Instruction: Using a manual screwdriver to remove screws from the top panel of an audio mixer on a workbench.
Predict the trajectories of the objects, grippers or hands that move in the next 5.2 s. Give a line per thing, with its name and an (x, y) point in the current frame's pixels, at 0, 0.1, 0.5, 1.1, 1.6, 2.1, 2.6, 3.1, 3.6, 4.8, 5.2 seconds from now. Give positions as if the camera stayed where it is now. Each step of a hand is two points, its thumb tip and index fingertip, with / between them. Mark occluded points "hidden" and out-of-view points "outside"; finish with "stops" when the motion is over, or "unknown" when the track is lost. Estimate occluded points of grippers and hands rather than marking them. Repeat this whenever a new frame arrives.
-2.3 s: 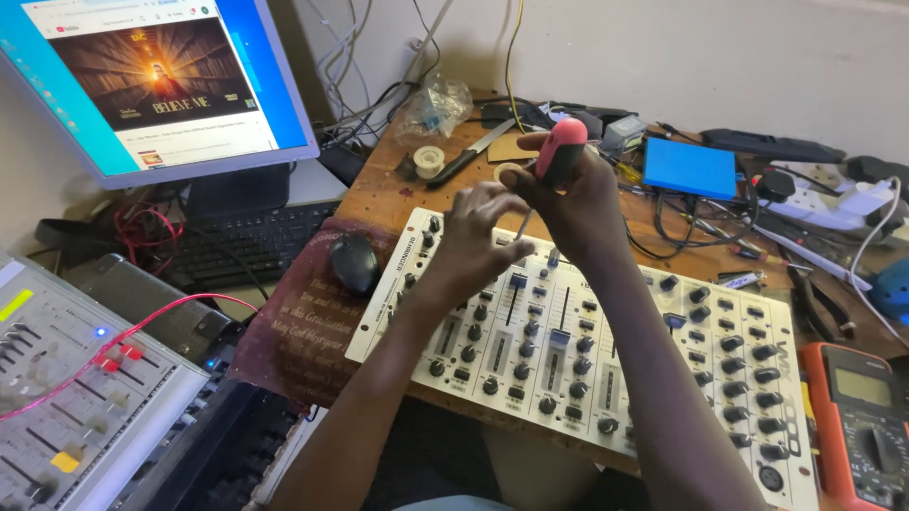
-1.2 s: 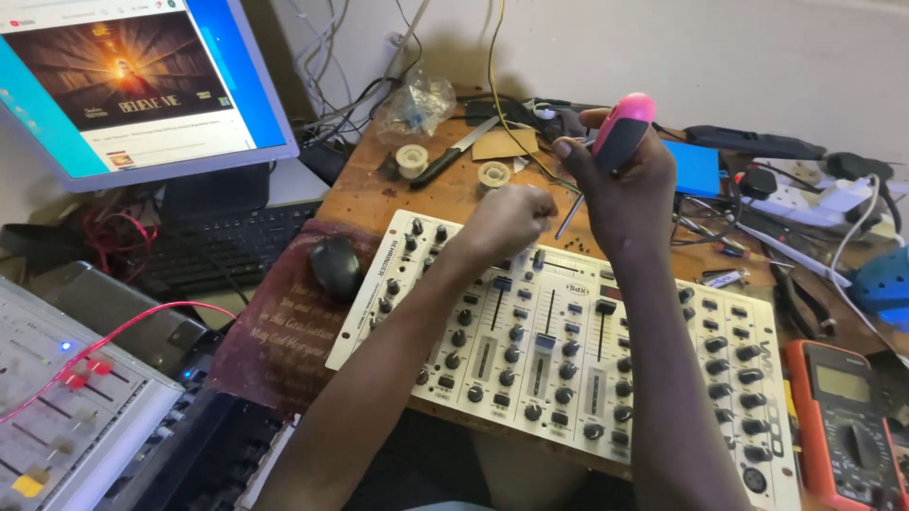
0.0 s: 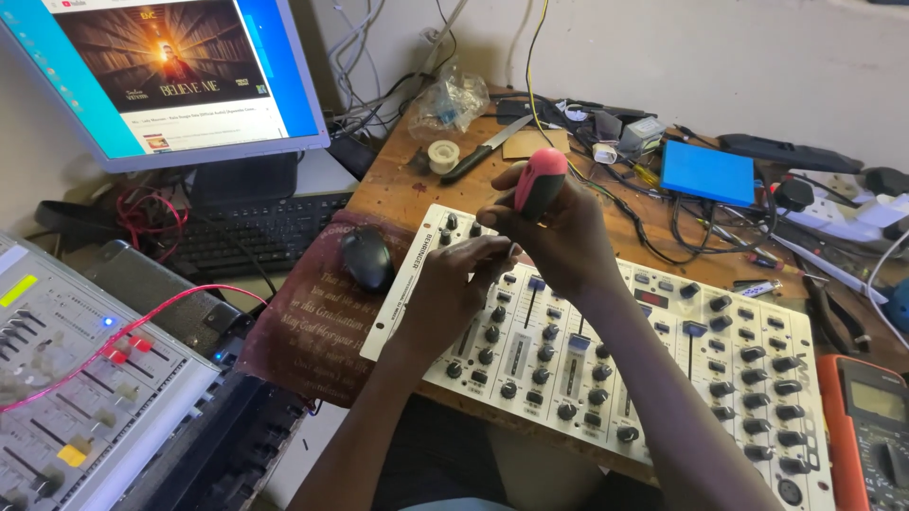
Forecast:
pink and black screwdriver: (537, 190) (537, 191) (511, 199) (536, 198) (536, 201) (514, 199) (522, 204) (510, 213) (514, 203) (676, 162) (700, 175)
left hand: (506, 257)/(520, 248) (506, 257)/(520, 248) (530, 273)/(500, 253) (524, 265)/(527, 239) (516, 256)/(528, 259) (520, 257)/(501, 245) (520, 264)/(502, 247) (517, 263)/(498, 254) (531, 272)/(504, 265) (564, 230)/(551, 231) (587, 248)/(582, 246)
right hand: (483, 220)/(500, 187) (486, 219)/(501, 185) (478, 230)/(494, 171) (482, 227)/(495, 166) (478, 222)/(495, 181) (477, 231)/(493, 177) (479, 243)/(492, 202) (467, 249)/(477, 215) (478, 235)/(484, 209) (608, 185)/(624, 161) (640, 188)/(654, 175)

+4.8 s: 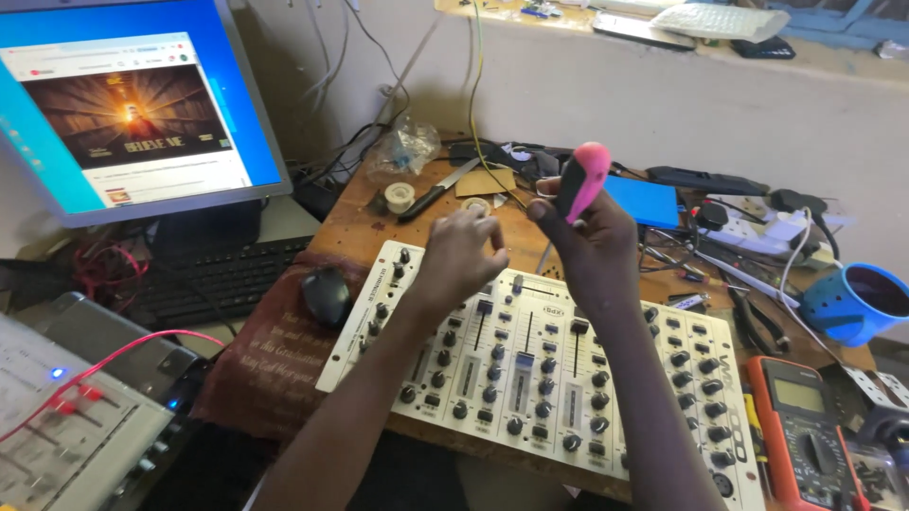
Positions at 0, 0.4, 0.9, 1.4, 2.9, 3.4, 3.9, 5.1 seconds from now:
pink and black screwdriver: (579, 186) (606, 197) (592, 196) (625, 195) (575, 248) (576, 251) (598, 265) (583, 247)
left hand: (508, 253)/(497, 255) (539, 271)/(536, 270) (499, 271)/(520, 280) (490, 281)/(520, 276) (544, 311)/(559, 289) (562, 315)/(552, 312) (552, 308)/(554, 301) (565, 314)/(549, 295)
right hand: (527, 208)/(541, 187) (560, 210)/(571, 199) (539, 212)/(556, 196) (571, 206)/(582, 195) (536, 293)/(537, 260) (546, 292)/(556, 252) (542, 286)/(561, 261) (537, 268)/(548, 241)

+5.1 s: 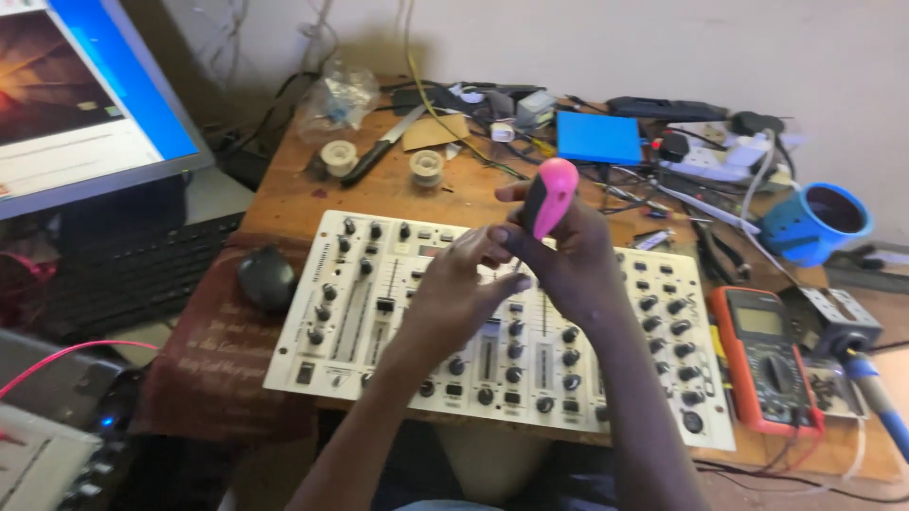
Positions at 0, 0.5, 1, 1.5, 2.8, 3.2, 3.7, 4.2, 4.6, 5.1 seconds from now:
pink and black screwdriver: (545, 202) (571, 186) (656, 171) (738, 209) (724, 232) (727, 234) (731, 229) (731, 230) (722, 234) (705, 219)
left hand: (531, 278)/(513, 258) (505, 288)/(508, 280) (523, 224)/(516, 233) (515, 228)/(509, 221) (635, 258)/(652, 245) (627, 277)/(642, 279) (634, 277)/(641, 285) (633, 282)/(651, 275) (641, 285)/(652, 282) (650, 277)/(660, 271)
right hand: (496, 231)/(506, 199) (516, 210)/(524, 180) (585, 187)/(601, 161) (668, 217)/(672, 195) (662, 242)/(664, 228) (673, 240)/(672, 226) (671, 237)/(671, 224) (671, 239)/(673, 220) (662, 247)/(662, 224) (654, 249)/(658, 200)

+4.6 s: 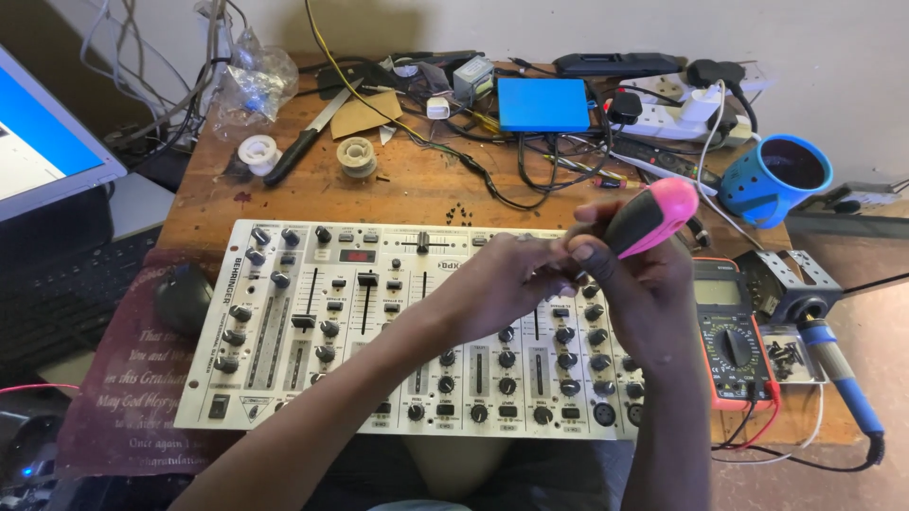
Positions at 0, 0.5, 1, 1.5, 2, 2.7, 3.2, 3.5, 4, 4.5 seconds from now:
pink and black screwdriver: (645, 223) (618, 212) (610, 223) (614, 230) (630, 212) (629, 209) (674, 185) (680, 181) (754, 186) (755, 197)
left hand: (568, 283)/(582, 277) (572, 276)/(586, 267) (579, 283)/(587, 279) (568, 291)/(578, 301) (593, 280)/(579, 282) (544, 309)/(544, 299) (509, 241)/(508, 244) (422, 202)/(427, 203) (429, 192)/(436, 196) (547, 247)/(559, 255)
right hand: (581, 243)/(582, 214) (564, 251)/(567, 192) (564, 251)/(589, 170) (563, 253)/(591, 190) (568, 247)/(595, 177) (573, 237)/(594, 186) (601, 208)/(628, 148) (599, 203)/(632, 142) (673, 201)/(712, 145) (687, 206)/(692, 196)

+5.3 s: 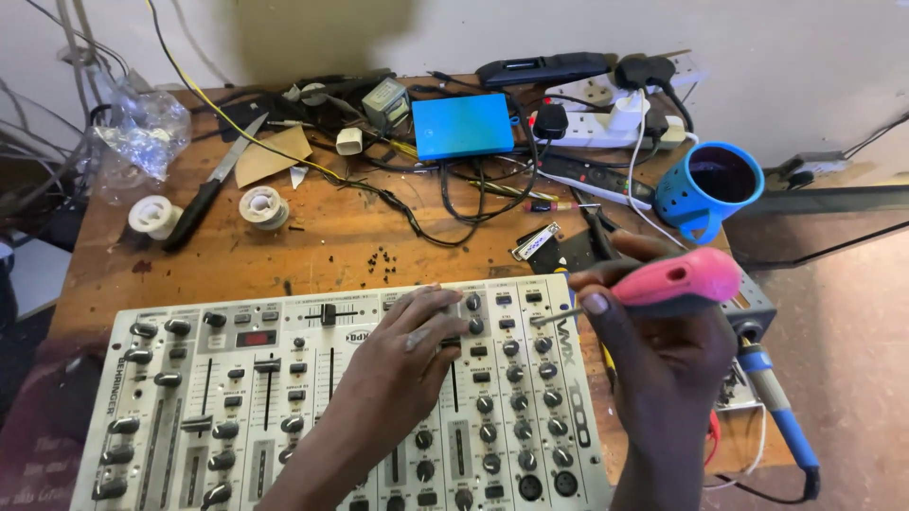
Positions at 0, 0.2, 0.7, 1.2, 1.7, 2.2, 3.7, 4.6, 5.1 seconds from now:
pink and black screwdriver: (665, 287) (624, 273) (554, 269) (633, 398) (654, 482) (450, 492) outside outside outside
left hand: (454, 350)/(471, 326) (452, 351)/(469, 327) (449, 360)/(466, 350) (459, 475)/(480, 432) outside/(453, 487) outside outside outside/(147, 498) outside
right hand: (592, 293)/(615, 250) (555, 290)/(566, 268) (498, 298)/(514, 240) (544, 410)/(581, 348) (545, 486)/(592, 405) outside/(397, 430) outside outside outside

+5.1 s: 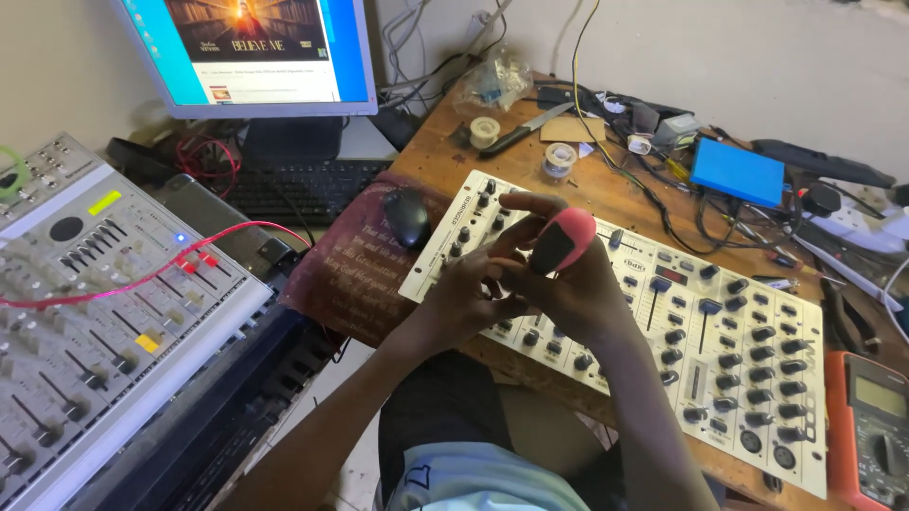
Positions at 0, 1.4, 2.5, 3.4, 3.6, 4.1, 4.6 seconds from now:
pink and black screwdriver: (558, 246) (563, 228) (638, 188) (782, 204) (792, 205) (731, 231) (707, 271)
left hand: (549, 305)/(536, 284) (494, 326)/(489, 302) (541, 290)/(535, 292) (630, 221)/(635, 233) (627, 195)/(631, 205) (479, 213)/(498, 189) (506, 247)/(515, 231)
right hand: (496, 268)/(508, 197) (499, 245)/(509, 195) (567, 195)/(580, 147) (709, 191)/(734, 163) (716, 191)/(741, 164) (687, 236)/(699, 229) (681, 288)/(708, 265)

